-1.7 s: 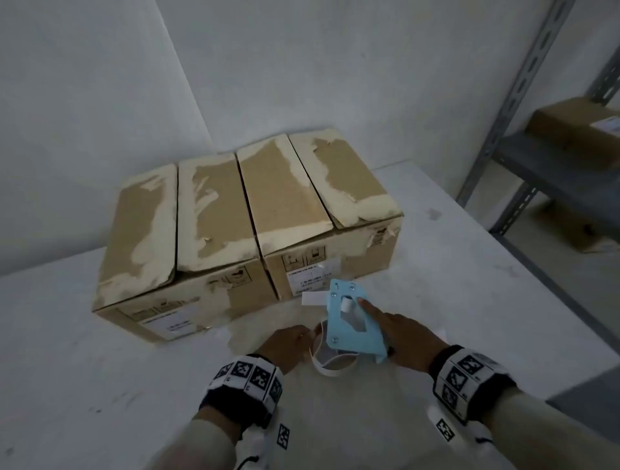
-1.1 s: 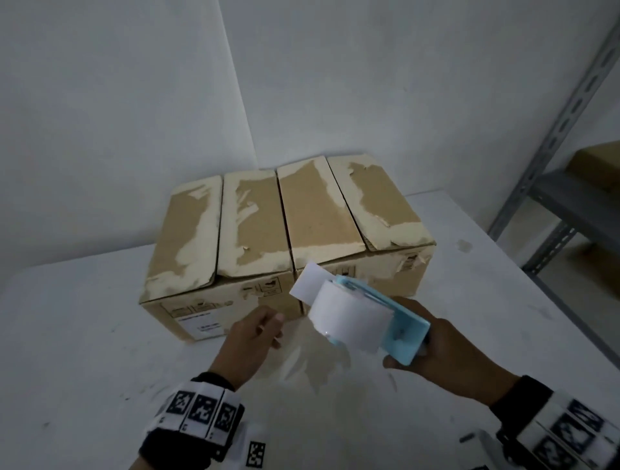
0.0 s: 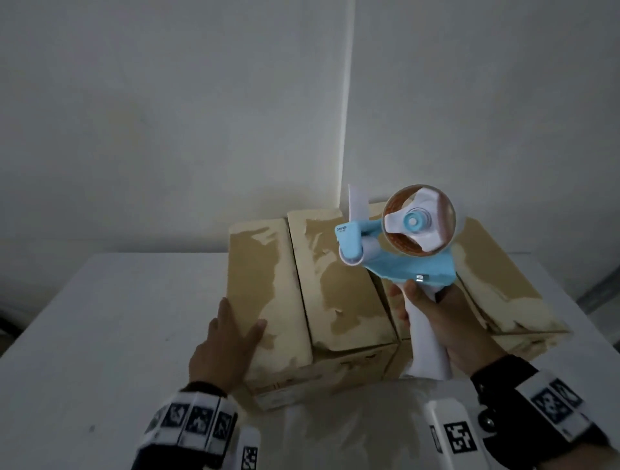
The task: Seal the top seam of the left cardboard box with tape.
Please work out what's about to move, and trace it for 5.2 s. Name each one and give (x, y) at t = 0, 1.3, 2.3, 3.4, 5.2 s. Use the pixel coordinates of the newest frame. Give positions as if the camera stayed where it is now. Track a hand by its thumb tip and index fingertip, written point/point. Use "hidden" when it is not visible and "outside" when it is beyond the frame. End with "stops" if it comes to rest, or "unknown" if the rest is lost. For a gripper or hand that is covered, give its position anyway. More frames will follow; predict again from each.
blue and white tape dispenser: (409, 254) (377, 286) (370, 286) (279, 249) hidden
cardboard box with torn surface: (305, 302) (287, 349) (286, 370) stops
left hand: (264, 317)/(225, 298) (228, 310)/(192, 275) (294, 284)/(300, 291) (248, 252)/(251, 253) unknown
right hand: (411, 290)/(390, 288) (377, 308)/(370, 305) (373, 346)/(354, 312) (282, 298)/(288, 271) unknown

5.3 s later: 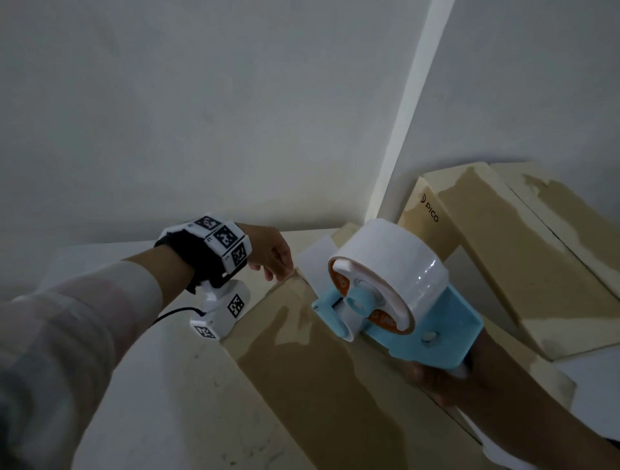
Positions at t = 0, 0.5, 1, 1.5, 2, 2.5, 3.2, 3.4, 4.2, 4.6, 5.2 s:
blue and white tape dispenser: hidden hidden hidden (382, 302) (367, 313) (362, 323) (492, 433) outside (565, 453) outside outside

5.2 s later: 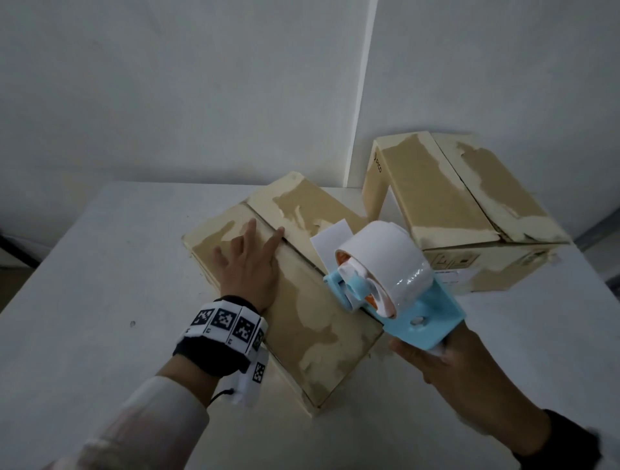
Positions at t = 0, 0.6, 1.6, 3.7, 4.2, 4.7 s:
blue and white tape dispenser: (392, 289) (399, 297) (353, 223) (405, 292) (411, 297) (408, 301)
cardboard box with torn surface: (295, 276) (291, 262) (273, 216) (297, 217) stops
left hand: (272, 251)/(280, 223) (372, 364)/(320, 290) (334, 285)/(299, 212) (348, 279)/(340, 238) (348, 280)/(344, 237) (349, 282)/(345, 248)
right hand: (391, 342)/(401, 320) (402, 351)/(400, 319) (353, 263)/(352, 240) (404, 321)/(410, 292) (410, 330)/(407, 300) (418, 333)/(405, 308)

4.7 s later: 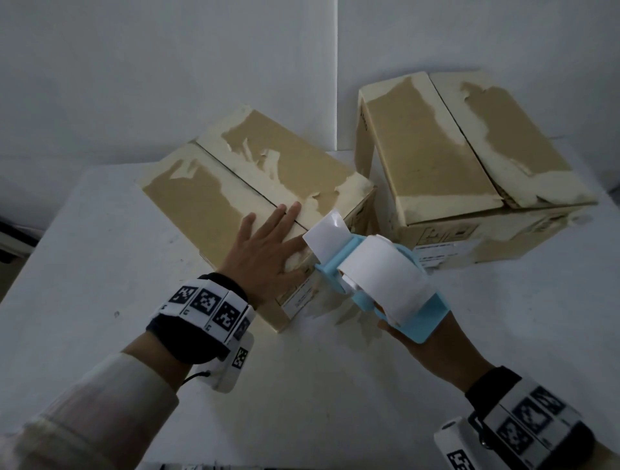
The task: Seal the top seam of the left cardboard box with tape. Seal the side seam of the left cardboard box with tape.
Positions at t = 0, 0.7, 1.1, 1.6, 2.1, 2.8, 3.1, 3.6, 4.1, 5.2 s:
blue and white tape dispenser: (387, 285) (427, 321) (421, 323) (441, 340) (420, 320) stops
cardboard box with torn surface: (260, 196) (260, 196) (260, 196) (260, 196) (267, 207) (261, 200) (261, 200) (261, 200) (261, 200) (247, 202)
left hand: (313, 269)/(319, 226) (319, 259)/(323, 215) (332, 238)/(319, 218) (329, 241)/(322, 193) (202, 189)/(174, 162) (199, 170)/(171, 158) (215, 162)/(200, 136) (210, 152)/(200, 134) (247, 172)/(233, 147) (268, 244)/(284, 218)
right hand: (389, 328)/(376, 298) (438, 356)/(450, 344) (465, 382)/(465, 352) (511, 368)/(489, 332) (349, 249)/(349, 228) (263, 213)/(263, 184) (241, 206)/(243, 174) (264, 231)/(270, 216) (265, 232)/(270, 212) (303, 185)/(316, 168)

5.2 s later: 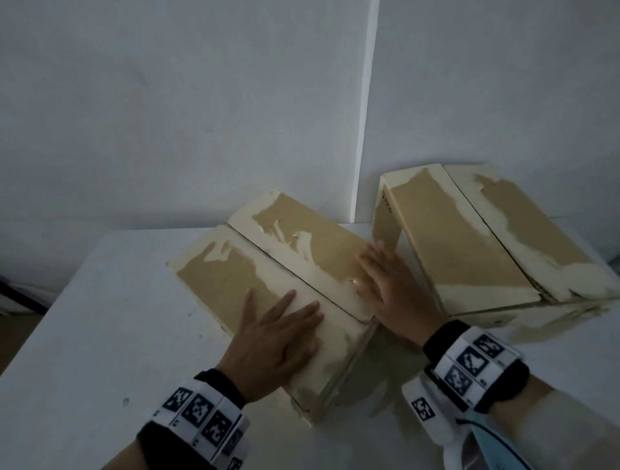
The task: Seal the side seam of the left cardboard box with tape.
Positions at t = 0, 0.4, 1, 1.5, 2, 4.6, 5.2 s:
blue and white tape dispenser: (489, 452) (489, 452) (489, 452) (489, 452) (479, 440) (376, 323) (383, 329)
cardboard box with torn surface: (286, 286) (290, 295) (312, 285) (323, 282) stops
left hand: (319, 341)/(324, 304) (258, 291)/(221, 261) (288, 314)/(272, 279) (312, 334)/(285, 290) (304, 331)/(266, 295) (256, 330)/(259, 330) (232, 351)/(232, 366)
right hand: (347, 274)/(351, 253) (358, 306)/(362, 263) (368, 314)/(391, 322) (507, 406)/(474, 360) outside/(525, 447) (464, 426)/(431, 356) (429, 378)/(392, 321)

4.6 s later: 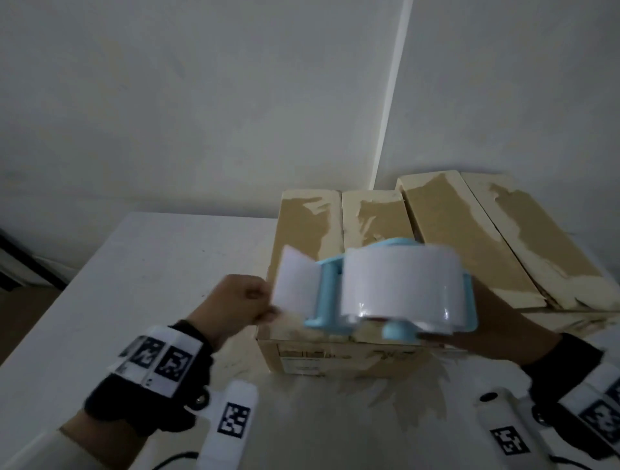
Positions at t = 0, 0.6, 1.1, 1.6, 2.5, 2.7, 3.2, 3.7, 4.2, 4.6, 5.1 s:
blue and white tape dispenser: (392, 293) (394, 308) (377, 314) (372, 314) (376, 310) (378, 309) (378, 311) (377, 310) (377, 306) (384, 312) (310, 286)
cardboard box with torn surface: (344, 262) (344, 262) (344, 262) (344, 262) (344, 262) (344, 262) (344, 262) (344, 262) (344, 262) (344, 262) (322, 260)
left hand: (271, 308)/(275, 307) (247, 327)/(246, 340) (244, 320)/(244, 340) (255, 332)/(258, 352) (250, 312)/(254, 342) (257, 322)/(253, 347) (252, 341)/(253, 347) (256, 343)/(254, 350) (246, 301)/(253, 322) (272, 319)/(262, 322) (245, 286)/(234, 285)
right hand: (465, 388)/(439, 328) (434, 355)/(402, 306) (432, 364)/(396, 306) (409, 360)/(386, 316) (410, 353)/(387, 314) (398, 347)/(391, 317) (401, 349)/(396, 322) (396, 350)/(388, 317) (398, 352)/(393, 319) (403, 351)/(389, 300) (335, 330)/(334, 285)

